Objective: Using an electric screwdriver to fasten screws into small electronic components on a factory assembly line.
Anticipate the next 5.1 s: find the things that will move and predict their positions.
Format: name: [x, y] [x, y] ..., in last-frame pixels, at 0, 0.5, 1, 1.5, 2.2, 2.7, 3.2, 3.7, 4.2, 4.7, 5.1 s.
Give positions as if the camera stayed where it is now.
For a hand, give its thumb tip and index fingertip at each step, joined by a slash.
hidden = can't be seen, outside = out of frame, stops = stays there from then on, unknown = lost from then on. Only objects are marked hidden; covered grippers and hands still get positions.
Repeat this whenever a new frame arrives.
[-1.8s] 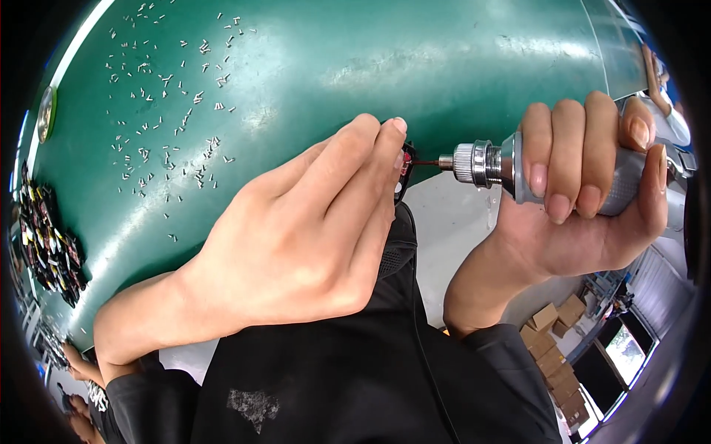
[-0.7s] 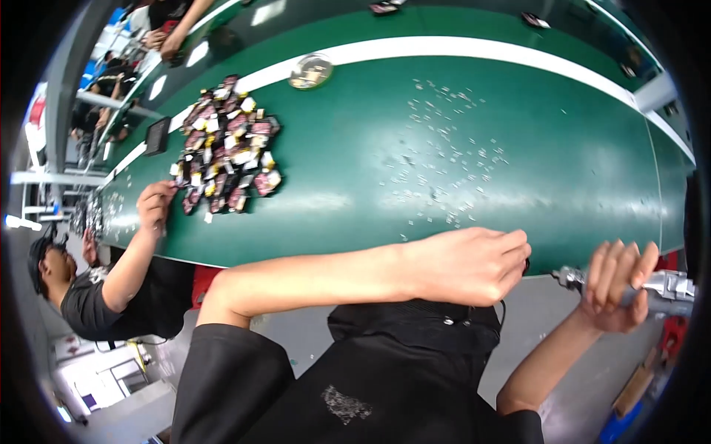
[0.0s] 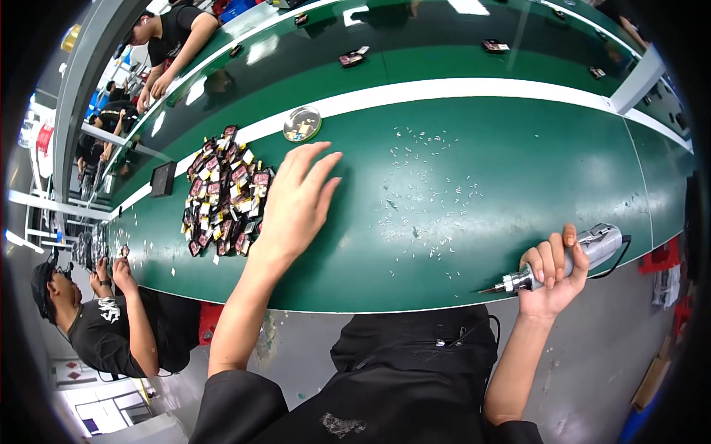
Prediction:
silver electric screwdriver: [561, 261] [566, 261] [565, 264] [565, 267] [563, 301] [567, 306] [566, 314] [565, 297] [570, 278] [570, 274] [571, 293]
small black electronic component: [353, 58] [353, 58] [353, 58] [353, 58] [353, 58] [353, 58] [353, 58] [353, 58] [281, 82] [294, 82] [516, 250]
tiny silver screw: hidden hidden hidden [384, 152] [452, 324] [460, 318] [463, 317] [466, 296] [483, 283] [481, 292] [484, 311]
left hand: [331, 179]/[337, 153] [385, 136]/[393, 123] [391, 134]/[395, 126] [371, 161]/[380, 154] [447, 309]/[454, 313] [456, 311]/[466, 321] [461, 312]/[464, 321] [456, 282]/[460, 277] [290, 89]/[271, 82] [295, 88]/[297, 71] [480, 255]/[515, 239]

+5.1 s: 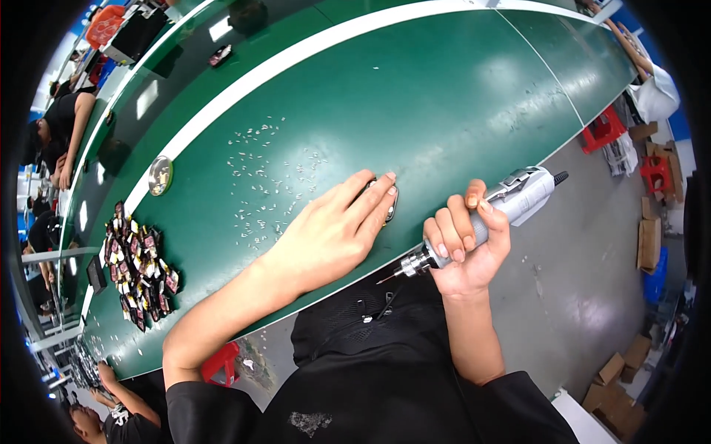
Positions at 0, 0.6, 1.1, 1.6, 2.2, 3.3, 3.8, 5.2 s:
silver electric screwdriver: [483, 221] [469, 244] [534, 217] [513, 179] [496, 179] [448, 185] [450, 186] [453, 237]
small black electronic component: [386, 203] [420, 219] [420, 230] [419, 230] [414, 226] hidden hidden hidden
tiny silver screw: [380, 282] [373, 309] [398, 264] [423, 212] hidden hidden hidden hidden
left hand: [358, 222]/[388, 189] [397, 236]/[410, 213] [390, 251]/[409, 221] [389, 250]/[407, 221] [393, 250]/[407, 223] [232, 178]/[229, 157] [229, 179]/[227, 179] [351, 271]/[354, 275]
right hand: [487, 201]/[478, 205] [446, 234]/[439, 233] [546, 198]/[525, 196] [534, 151]/[509, 153] [480, 169]/[472, 180] [454, 158]/[445, 166] [455, 165]/[446, 171] [501, 204]/[477, 198]

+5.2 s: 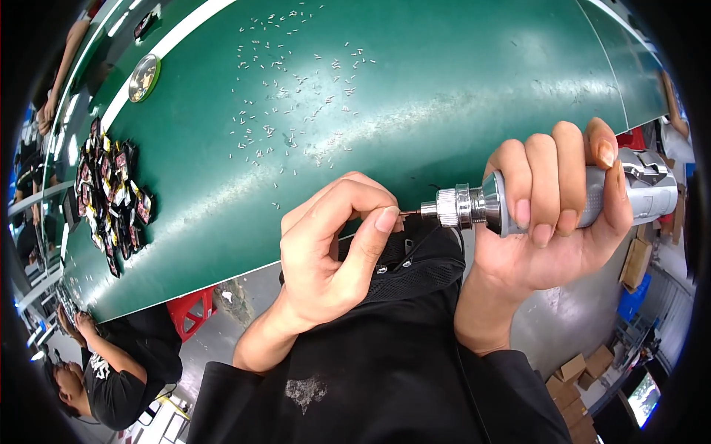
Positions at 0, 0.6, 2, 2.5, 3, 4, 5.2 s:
silver electric screwdriver: [561, 195] [539, 160] [547, 208] [515, 206] [576, 199] [590, 150] [539, 152]
small black electronic component: [146, 26] [146, 26] [450, 154] [461, 167] [457, 172] [460, 177] hidden
tiny silver screw: [400, 213] [410, 194] [421, 261] [442, 251] [465, 239] hidden hidden
left hand: [390, 212]/[388, 217] [126, 59]/[113, 60] [424, 164]/[452, 141] [422, 185]/[451, 157] [414, 191]/[447, 157] [412, 198]/[445, 165] [88, 217]/[81, 203]
right hand: [626, 177]/[609, 158] [555, 134]/[549, 135] [549, 194]/[539, 194] [502, 186]/[494, 182] [574, 190]/[563, 182] [612, 115]/[585, 126] [547, 136]/[536, 137]

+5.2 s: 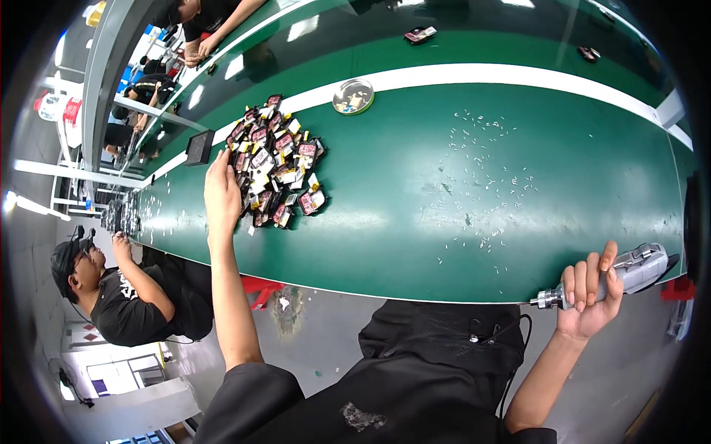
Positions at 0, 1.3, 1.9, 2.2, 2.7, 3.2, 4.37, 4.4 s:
silver electric screwdriver: [605, 279] [609, 295] [606, 320] [609, 320] [611, 291] [600, 287] [590, 312] [590, 312]
small black electronic component: [420, 36] [420, 36] [420, 36] [420, 36] [420, 36] [355, 53] [538, 263] [539, 266]
tiny silver screw: hidden hidden [513, 310] [515, 307] [527, 282] [512, 293] [508, 330] [508, 330]
left hand: [229, 167]/[226, 152] [482, 267]/[480, 267] [512, 303]/[512, 315] [509, 303]/[508, 305] [379, 118]/[379, 125] [360, 55]/[344, 43] [538, 264]/[554, 255] [538, 265]/[554, 258]
right hand: [613, 268]/[607, 268] [633, 277]/[627, 272] [648, 311]/[644, 301] [643, 316]/[638, 302] [632, 274]/[627, 271] [610, 271]/[605, 272] [589, 301]/[585, 300] [588, 302]/[584, 300]

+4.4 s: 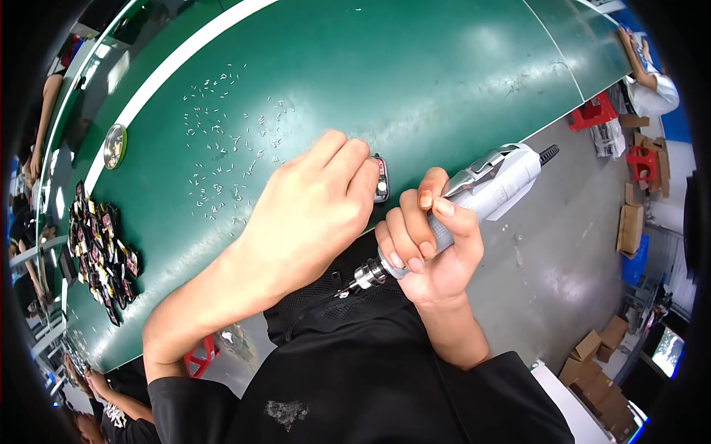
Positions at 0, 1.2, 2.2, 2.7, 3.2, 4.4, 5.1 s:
silver electric screwdriver: [455, 211] [520, 174] [500, 159] [510, 187] [435, 146] [463, 204] [460, 209]
small black electronic component: [379, 179] [380, 203] [387, 199] [248, 204] hidden hidden hidden
tiny silver screw: [338, 293] [394, 203] hidden hidden hidden hidden hidden
tiny silver screw: hidden hidden hidden hidden hidden [306, 250] [328, 238]
left hand: [353, 189]/[366, 170] [341, 224]/[366, 189] [350, 223]/[374, 188] [237, 248]/[232, 213] [110, 229]/[96, 209] [285, 242]/[301, 247] [316, 235]/[321, 243]
right hand: [444, 199]/[433, 201] [564, 143]/[534, 132] [500, 121]/[477, 136] [530, 184]/[516, 173] [445, 118]/[434, 123] [540, 156]/[515, 146] [531, 170]/[505, 163]

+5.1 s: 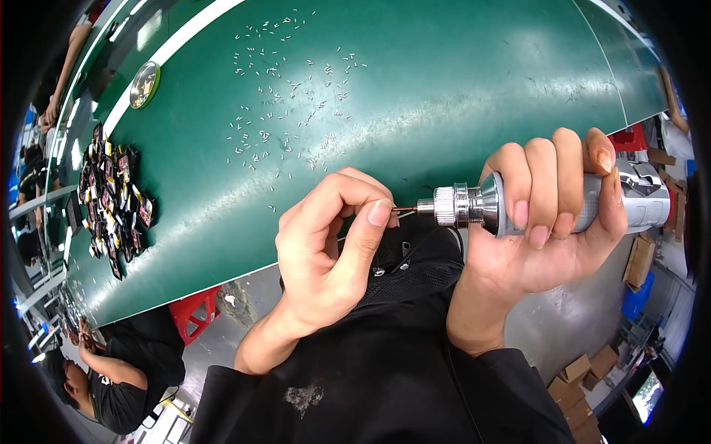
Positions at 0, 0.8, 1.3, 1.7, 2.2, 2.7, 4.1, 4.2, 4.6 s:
silver electric screwdriver: [555, 201] [525, 150] [532, 148] [542, 199] [513, 205] [578, 194] [594, 170] [601, 174] [537, 144]
small black electronic component: hidden outside outside [447, 155] [462, 166] [457, 177] [331, 188] [271, 187] hidden
tiny silver screw: [394, 209] [385, 197] [388, 204] [413, 258] [391, 267] [456, 240] hidden hidden hidden
left hand: [382, 203]/[385, 213] outside [245, 6]/outside [404, 182]/[453, 141] [414, 181]/[447, 151] [407, 193]/[439, 164] [308, 212]/[328, 166] [254, 207]/[269, 156] [89, 209]/[73, 195]
right hand: [621, 179]/[606, 167] [536, 126]/[525, 130] [531, 127]/[524, 129] [550, 182]/[539, 182] [500, 182]/[488, 182] [592, 178]/[577, 175] [615, 162]/[597, 152] [610, 158]/[594, 150] [557, 118]/[547, 120]

